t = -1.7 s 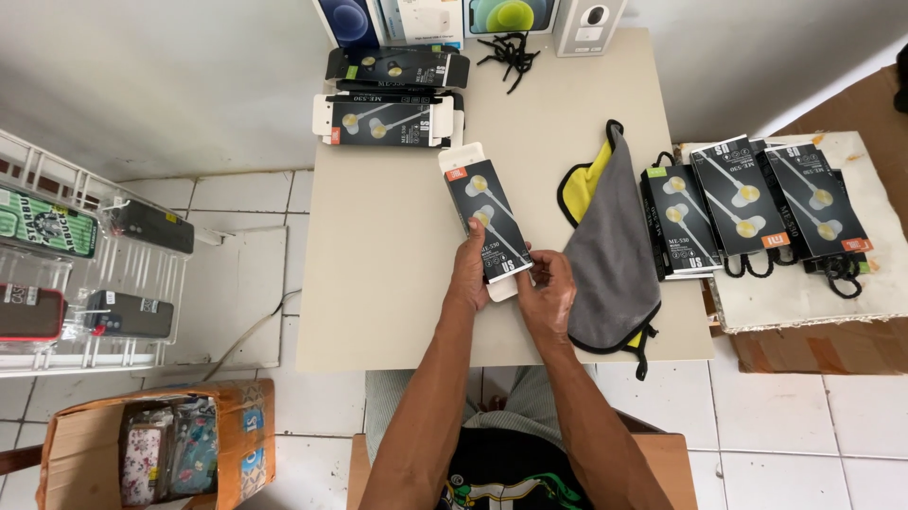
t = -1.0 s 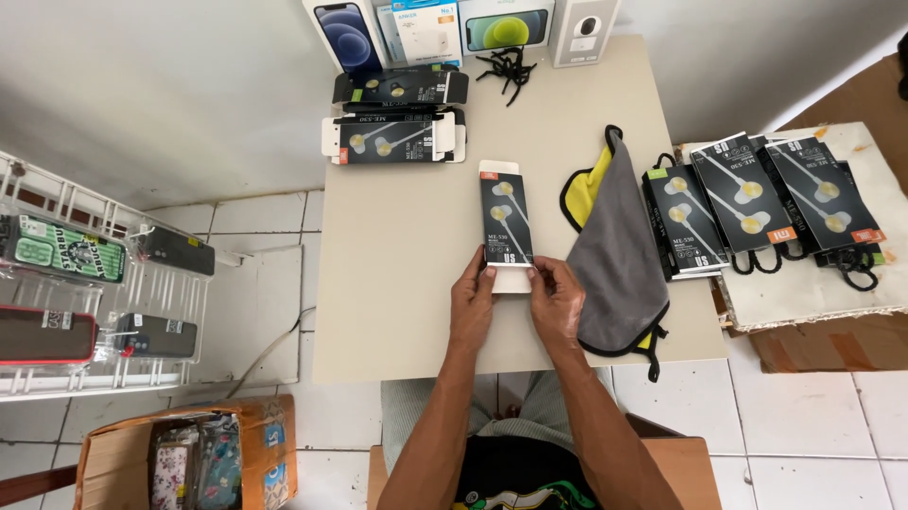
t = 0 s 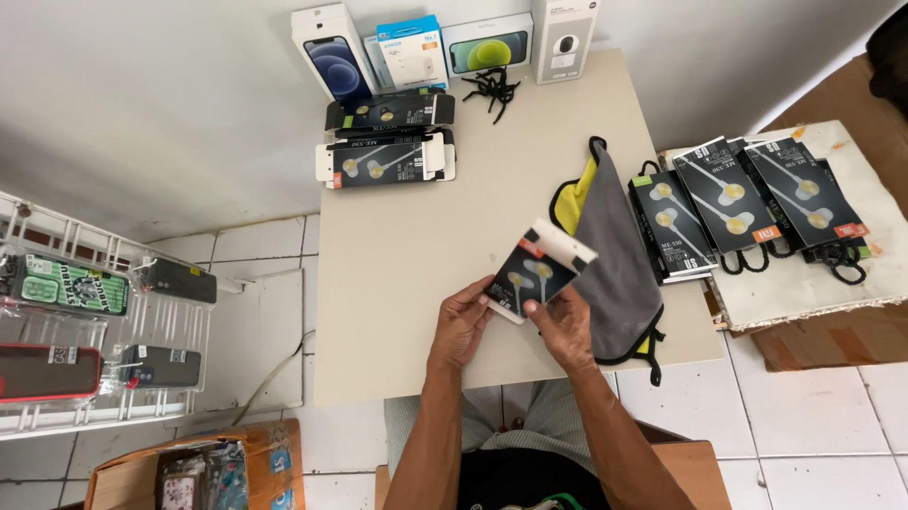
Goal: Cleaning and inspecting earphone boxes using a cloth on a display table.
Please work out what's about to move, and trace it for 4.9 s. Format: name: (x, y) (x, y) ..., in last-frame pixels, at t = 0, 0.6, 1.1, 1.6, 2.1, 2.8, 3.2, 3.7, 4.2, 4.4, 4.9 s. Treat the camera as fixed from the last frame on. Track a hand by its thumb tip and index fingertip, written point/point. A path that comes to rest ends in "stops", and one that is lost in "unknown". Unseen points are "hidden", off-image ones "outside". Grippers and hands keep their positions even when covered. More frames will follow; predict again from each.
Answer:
black earphone box with open white flaps: (535, 273) (537, 275) (535, 287) (542, 296) (523, 267) (518, 252) (521, 252) (511, 256) (494, 271) (489, 273) (491, 265)
gray and yellow cleaning cloth: (613, 262) (613, 262) (613, 262) (613, 262) (613, 262) (613, 262) (613, 262) (613, 262) (613, 262) (613, 262) (559, 269)
right hand: (524, 301)/(531, 277) (576, 276)/(616, 248) (582, 257)/(561, 226) (578, 239)/(564, 240) (583, 235)/(591, 219) (552, 222)/(562, 198) (532, 236)/(543, 224) (524, 248)/(543, 226) (501, 264)/(513, 239) (509, 248)/(521, 239) (545, 271)/(550, 256)

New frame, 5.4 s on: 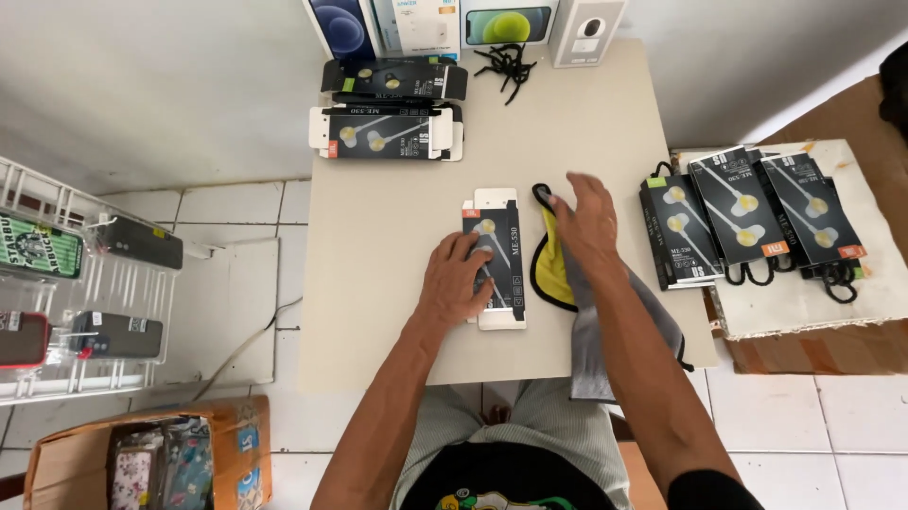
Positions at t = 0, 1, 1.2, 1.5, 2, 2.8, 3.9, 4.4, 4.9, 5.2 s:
gray and yellow cleaning cloth: (603, 305) (573, 259) (575, 260) (575, 278) (584, 329) (574, 278) (597, 358) (615, 408) (579, 399) (587, 375)
left hand: (489, 283)/(488, 258) (494, 282)/(490, 250) (495, 281)/(489, 248) (496, 281)/(489, 248) (496, 282)/(490, 251) (495, 285)/(493, 254) (497, 283)/(492, 253) (500, 279)/(483, 253) (486, 294)/(478, 288) (495, 315)/(492, 303)
right hand: (551, 203)/(564, 181) (503, 211)/(502, 207) (505, 203)/(503, 197) (508, 219)/(505, 208) (515, 287)/(507, 276) (520, 220)/(512, 213) (540, 323)/(517, 314) (544, 369)/(528, 353) (556, 339)/(552, 324) (516, 293)/(508, 285)

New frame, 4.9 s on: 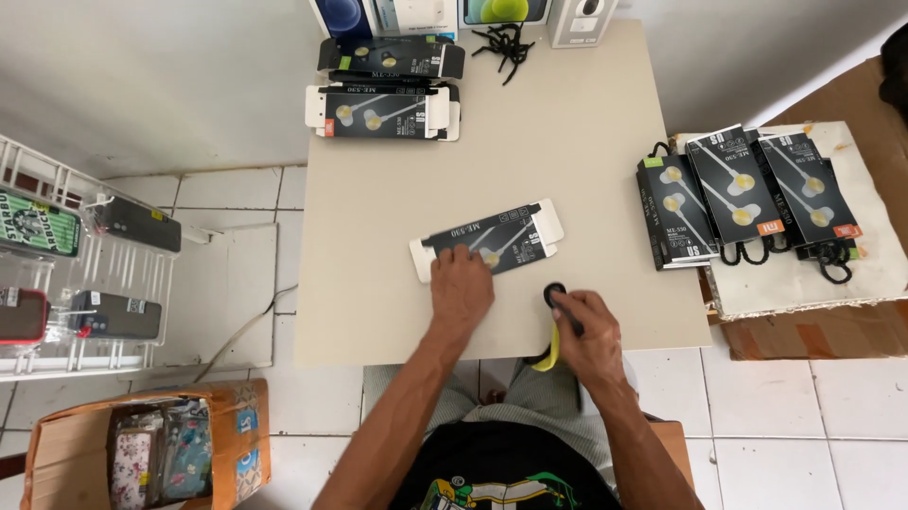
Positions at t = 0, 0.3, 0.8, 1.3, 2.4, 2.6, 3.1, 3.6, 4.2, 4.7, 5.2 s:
black earphone box with open white flaps: (487, 242) (494, 251) (505, 237) (508, 236) (505, 236) (505, 233) (505, 231) (506, 228) (510, 229) (511, 231) (518, 232)
gray and yellow cleaning cloth: (570, 354) (574, 341) (572, 302) (586, 335) (589, 324) (548, 303) (572, 306) (567, 290) (584, 321) (589, 332) (591, 339)
left hand: (483, 269)/(475, 264) (492, 289)/(489, 278) (494, 306)/(494, 284) (508, 318)/(499, 284) (514, 332)/(497, 300) (513, 329)/(499, 297) (512, 327)/(499, 298) (513, 326)/(502, 293) (513, 328)/(501, 294) (516, 323)/(507, 293) (503, 306)/(506, 278)
right hand: (552, 312)/(548, 297) (512, 266)/(504, 259) (531, 216)/(520, 212) (526, 266)/(511, 258) (578, 275)/(564, 257) (521, 238)/(510, 222) (488, 241)/(485, 235) (499, 198)/(499, 184) (488, 288)/(483, 268) (580, 266)/(581, 251) (571, 275)/(574, 262)

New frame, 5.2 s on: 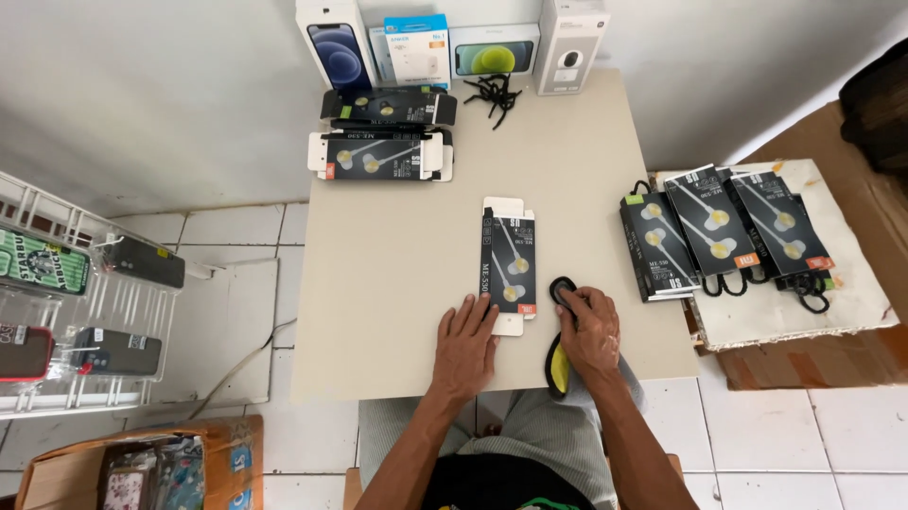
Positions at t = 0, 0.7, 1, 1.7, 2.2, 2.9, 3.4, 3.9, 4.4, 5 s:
black earphone box with open white flaps: (508, 265) (493, 273) stops
gray and yellow cleaning cloth: (582, 368) (582, 369) (583, 365) (573, 336) (567, 353) (565, 404) (537, 329) (527, 357) (552, 343) (557, 330)
left hand: (495, 336)/(498, 309) (592, 502)/(554, 507) outside (482, 312)/(480, 284) stops
right hand: (560, 306)/(562, 293) (562, 308)/(564, 290) (564, 304)/(565, 292) (510, 238)/(506, 229) (517, 286)/(507, 283) (531, 367)/(517, 360) (497, 236)/(494, 225) (512, 312)/(511, 315) (505, 267)/(500, 261) (510, 245)/(502, 237)

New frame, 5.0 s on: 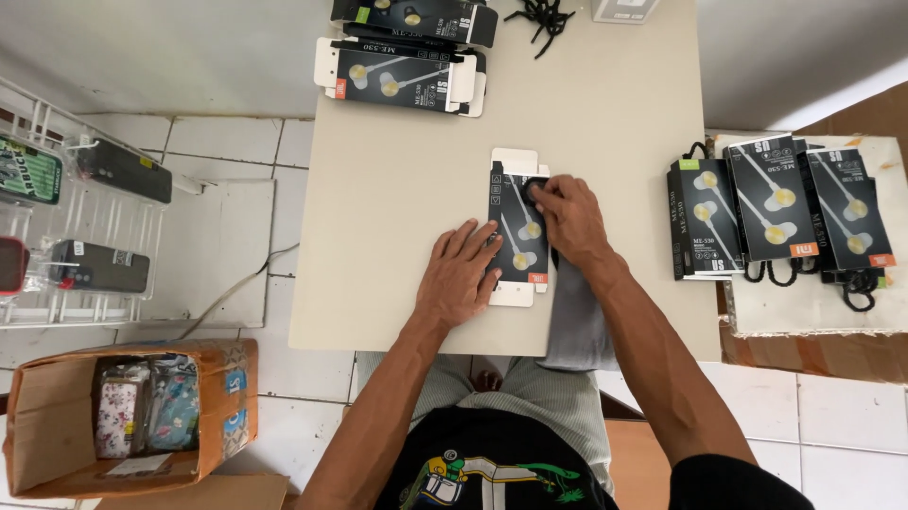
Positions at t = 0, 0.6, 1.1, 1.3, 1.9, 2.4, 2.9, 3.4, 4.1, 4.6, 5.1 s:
gray and yellow cleaning cloth: (577, 300) (593, 342) (593, 368) (592, 350) (575, 359) (570, 386) (576, 319) (559, 303) (566, 290) (581, 321) (585, 308)
left hand: (497, 272)/(500, 242) (498, 271)/(499, 241) (498, 272)/(500, 243) (497, 272)/(500, 244) (489, 259)/(500, 249) (496, 269)/(496, 251) (494, 284)/(495, 261) (504, 295)/(504, 257) stops
right hand: (539, 201)/(531, 191) (546, 270)/(533, 262) (545, 307)/(530, 300) (532, 287)/(526, 276) (491, 314)/(482, 297) (516, 364)/(501, 350) (490, 256)/(487, 237) (484, 238)/(494, 202) (521, 205)/(537, 177) (535, 265)/(547, 229) (516, 215)/(514, 203)

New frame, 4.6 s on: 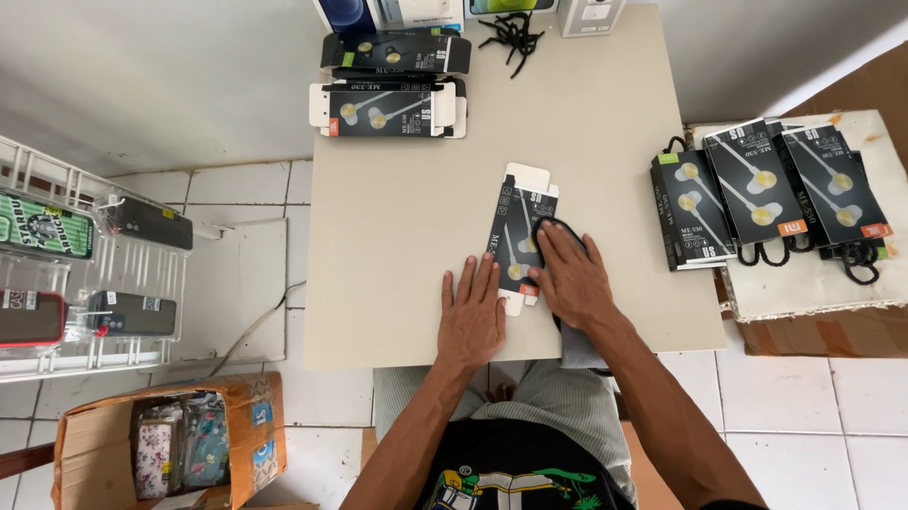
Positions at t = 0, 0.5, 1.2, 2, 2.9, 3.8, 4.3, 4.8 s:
gray and yellow cleaning cloth: (580, 319) (583, 306) (574, 293) (601, 321) (595, 340) (579, 324) (562, 297) (569, 306)
right hand: (530, 269)/(538, 234) (507, 223)/(504, 212) (491, 204)/(506, 177) (522, 288)/(522, 247) (521, 310)/(528, 260) (547, 247)/(540, 234) (494, 230)/(500, 199) (501, 255)/(492, 224)

